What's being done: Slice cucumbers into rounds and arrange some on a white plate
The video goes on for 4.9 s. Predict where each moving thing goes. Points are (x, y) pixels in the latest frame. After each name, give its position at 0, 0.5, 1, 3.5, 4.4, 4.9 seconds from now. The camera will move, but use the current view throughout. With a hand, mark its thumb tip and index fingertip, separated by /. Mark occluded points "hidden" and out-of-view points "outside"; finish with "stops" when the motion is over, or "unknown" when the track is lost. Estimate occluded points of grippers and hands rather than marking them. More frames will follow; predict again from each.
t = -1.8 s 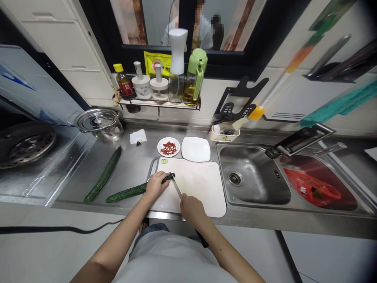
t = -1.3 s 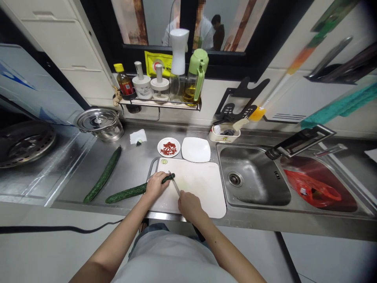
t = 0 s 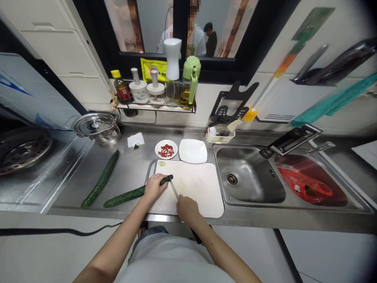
kitchen knife with black handle: (176, 194) (178, 196) (183, 201) (199, 196) (192, 194) (189, 195)
dark green cucumber end piece: hidden (173, 181) (173, 181) (131, 149) stops
left hand: (166, 182)/(168, 178) (166, 182)/(167, 177) (166, 182)/(166, 176) (131, 152)/(130, 149) (160, 187)/(162, 177) (161, 187)/(165, 178)
right hand: (181, 201)/(180, 201) (183, 205)/(182, 205) (189, 208)/(187, 209) (203, 201)/(200, 205) (197, 201)/(195, 203) (193, 201)/(192, 204)

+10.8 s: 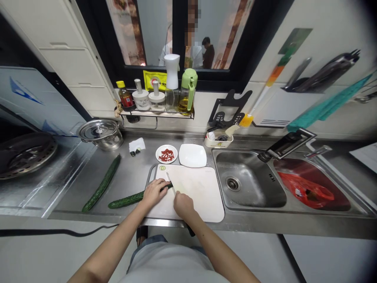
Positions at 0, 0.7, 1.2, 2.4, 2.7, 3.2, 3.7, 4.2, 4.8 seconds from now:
kitchen knife with black handle: (174, 190) (177, 198) (179, 202) (187, 194) (188, 194) (193, 195) (193, 194) (194, 194) (184, 188)
thin cucumber slice: hidden hidden hidden (175, 182) (175, 183) (164, 169) stops
left hand: (167, 187)/(170, 183) (166, 187)/(170, 183) (166, 187)/(170, 182) (174, 182)/(175, 180) (175, 183)/(175, 182) (163, 169)/(162, 168) (164, 168)/(164, 166) (161, 166)/(161, 164) (163, 184)/(165, 182)
right hand: (179, 197)/(177, 197) (182, 205)/(181, 206) (184, 209)/(183, 209) (198, 201)/(194, 188) (198, 202)/(195, 190) (203, 205)/(201, 193) (203, 204)/(202, 193) (204, 203)/(202, 193) (188, 194)/(188, 196)

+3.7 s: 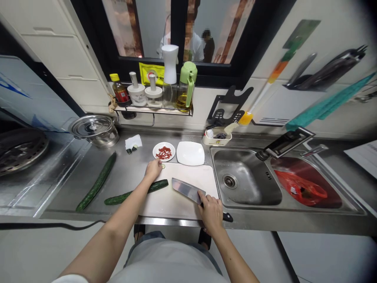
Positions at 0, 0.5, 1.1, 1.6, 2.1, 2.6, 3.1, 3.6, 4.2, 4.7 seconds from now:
kitchen knife with black handle: (191, 193) (191, 192) (182, 186) (173, 187) (172, 188) (174, 196) (172, 191) (173, 195) (172, 193) (171, 190)
left hand: (162, 166)/(161, 164) (158, 164)/(158, 162) (160, 183)/(162, 181) (164, 184)/(167, 180) stops
right hand: (200, 203)/(199, 192) (201, 202)/(199, 191) (185, 193)/(185, 195) (177, 194)/(176, 194) (176, 195)/(175, 194) (179, 204)/(177, 203) (177, 199)/(175, 198) (179, 204)/(177, 203) (178, 201)/(176, 200) (176, 198)/(174, 197)

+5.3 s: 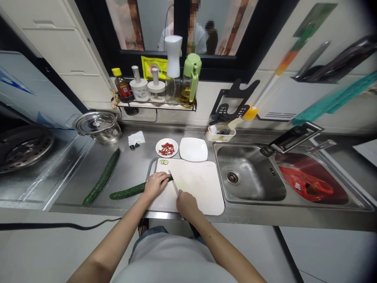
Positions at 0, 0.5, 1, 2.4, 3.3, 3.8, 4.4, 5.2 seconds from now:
kitchen knife with black handle: (176, 189) (174, 185) (175, 189) (177, 192) (187, 188) (190, 191) stops
thin cucumber slice: hidden hidden hidden hidden (176, 179) (178, 180) (178, 178) (168, 163)
left hand: (168, 179)/(171, 176) (167, 179)/(171, 176) (167, 179)/(171, 177) (167, 179)/(170, 175) (166, 176)/(168, 173) (176, 180)/(175, 173) (177, 176)/(176, 176) (167, 163)/(167, 161)
right hand: (182, 197)/(179, 196) (179, 192)/(177, 191) (181, 196)/(178, 196) (182, 202)/(179, 201) (197, 198)/(194, 191) (198, 198)/(195, 185) (198, 200)/(196, 188) (200, 201)/(200, 189)

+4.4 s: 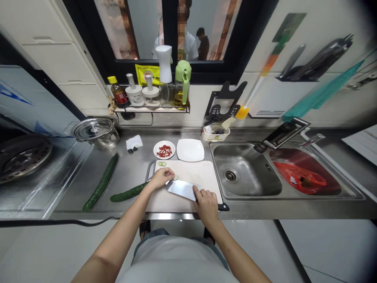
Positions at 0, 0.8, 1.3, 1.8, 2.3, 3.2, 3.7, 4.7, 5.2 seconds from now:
kitchen knife with black handle: (187, 191) (189, 190) (190, 189) (190, 187) (186, 182) (173, 182) (173, 184) (173, 187) (175, 191)
thin cucumber slice: (176, 178) (166, 165) stops
left hand: (175, 176)/(173, 176) (165, 165)/(164, 162) (166, 164)/(164, 164) (157, 161)/(158, 160) (160, 175)/(160, 174) (165, 179)/(169, 176) stops
right hand: (197, 198)/(194, 187) (198, 199)/(197, 187) (199, 198)/(198, 187) (200, 196)/(198, 187) (193, 188)/(191, 187) (177, 187)/(176, 188) (177, 190)/(176, 190) (178, 194)/(176, 194) (180, 198)/(178, 198)

